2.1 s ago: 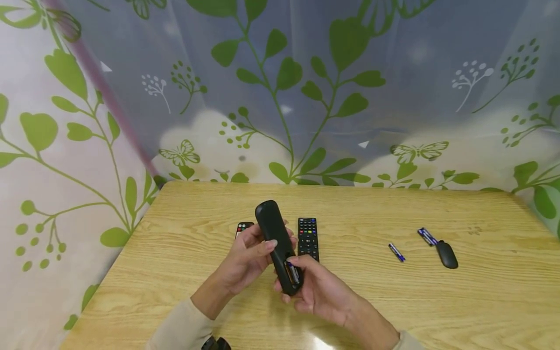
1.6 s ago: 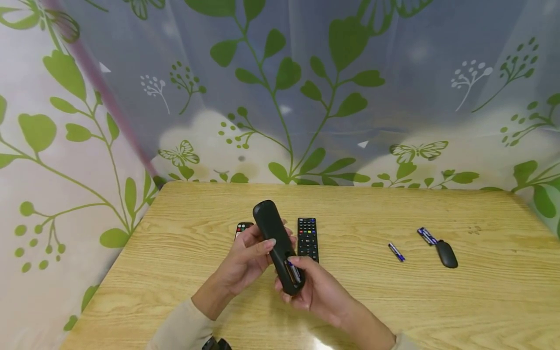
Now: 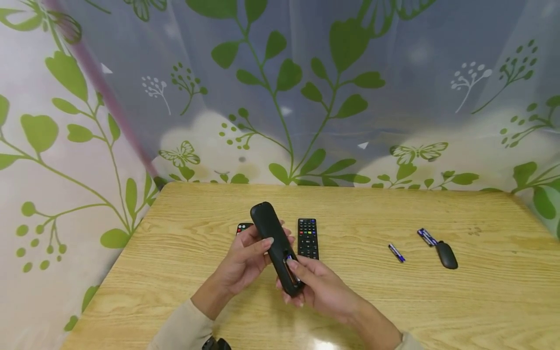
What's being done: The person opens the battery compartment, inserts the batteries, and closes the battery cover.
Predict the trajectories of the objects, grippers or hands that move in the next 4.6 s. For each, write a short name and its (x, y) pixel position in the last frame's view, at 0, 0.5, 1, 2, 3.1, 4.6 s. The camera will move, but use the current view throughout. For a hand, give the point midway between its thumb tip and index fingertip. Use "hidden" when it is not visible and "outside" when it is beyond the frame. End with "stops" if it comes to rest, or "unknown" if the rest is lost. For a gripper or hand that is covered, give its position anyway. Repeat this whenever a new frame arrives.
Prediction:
rounded black remote control: (277, 249) (277, 249) (269, 240) (271, 240) (270, 241) (273, 250)
blue and white battery: (396, 253) (396, 253) (395, 252) (393, 251) (295, 267) (288, 276)
blue and white battery: (293, 269) (293, 268) (286, 259) (287, 258) (286, 257) (291, 269)
left hand: (279, 228) (276, 223) (269, 217) (271, 218) (270, 220) (274, 225)
right hand: (284, 261) (285, 259) (356, 234) (387, 252) (297, 266) (293, 274)

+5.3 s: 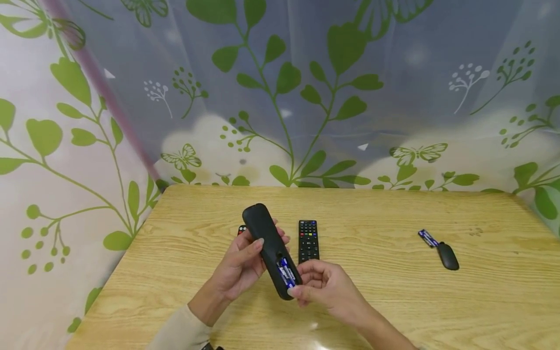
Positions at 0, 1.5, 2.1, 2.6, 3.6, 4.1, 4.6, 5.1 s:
right hand: (292, 278) (293, 273) (294, 274) (300, 270) (430, 225) (432, 237) (430, 248) (434, 248)

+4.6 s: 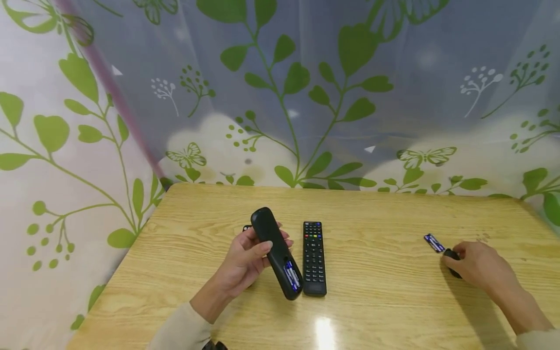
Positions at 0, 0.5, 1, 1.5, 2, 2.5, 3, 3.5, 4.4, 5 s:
black battery cover: (453, 262) (456, 263) (451, 260) (384, 247) (322, 256) (304, 262) stops
right hand: (437, 252) (441, 252) (434, 246) (370, 235) (313, 249) (295, 257) stops

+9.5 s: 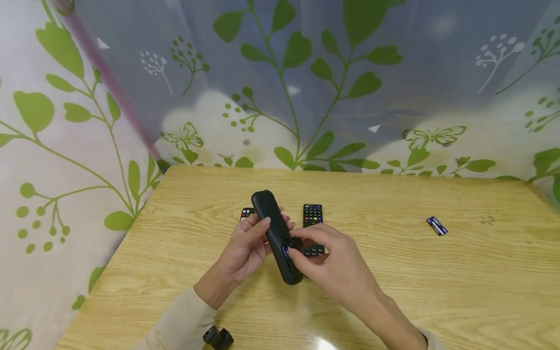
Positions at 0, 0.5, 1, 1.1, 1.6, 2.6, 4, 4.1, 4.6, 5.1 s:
black battery cover: (297, 246) (298, 245) (295, 252) (295, 252) (293, 256) (292, 262) (296, 253) (298, 254) (294, 256) hidden
right hand: (289, 240) (290, 240) (288, 246) (288, 246) (286, 246) (290, 251) (286, 247) (285, 248) (284, 242) (286, 241)

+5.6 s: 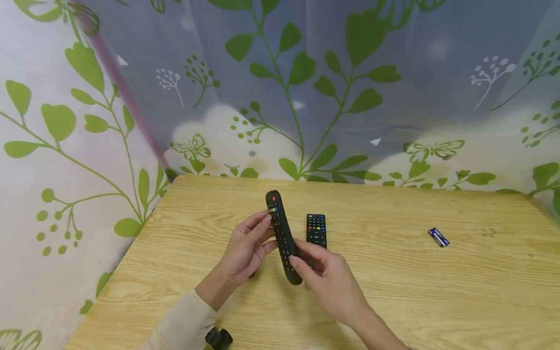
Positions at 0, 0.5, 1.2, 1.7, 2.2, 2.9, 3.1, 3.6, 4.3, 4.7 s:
rounded black remote control: (283, 237) (283, 239) (283, 242) (281, 248) stops
left hand: (273, 214) (274, 214) (274, 222) (275, 229) (277, 232) (279, 233) (280, 231) (280, 232) (288, 222) (299, 227)
right hand: (289, 245) (290, 242) (289, 240) (281, 247) (279, 248) (275, 248) (274, 246) (278, 249) (309, 240) (325, 237)

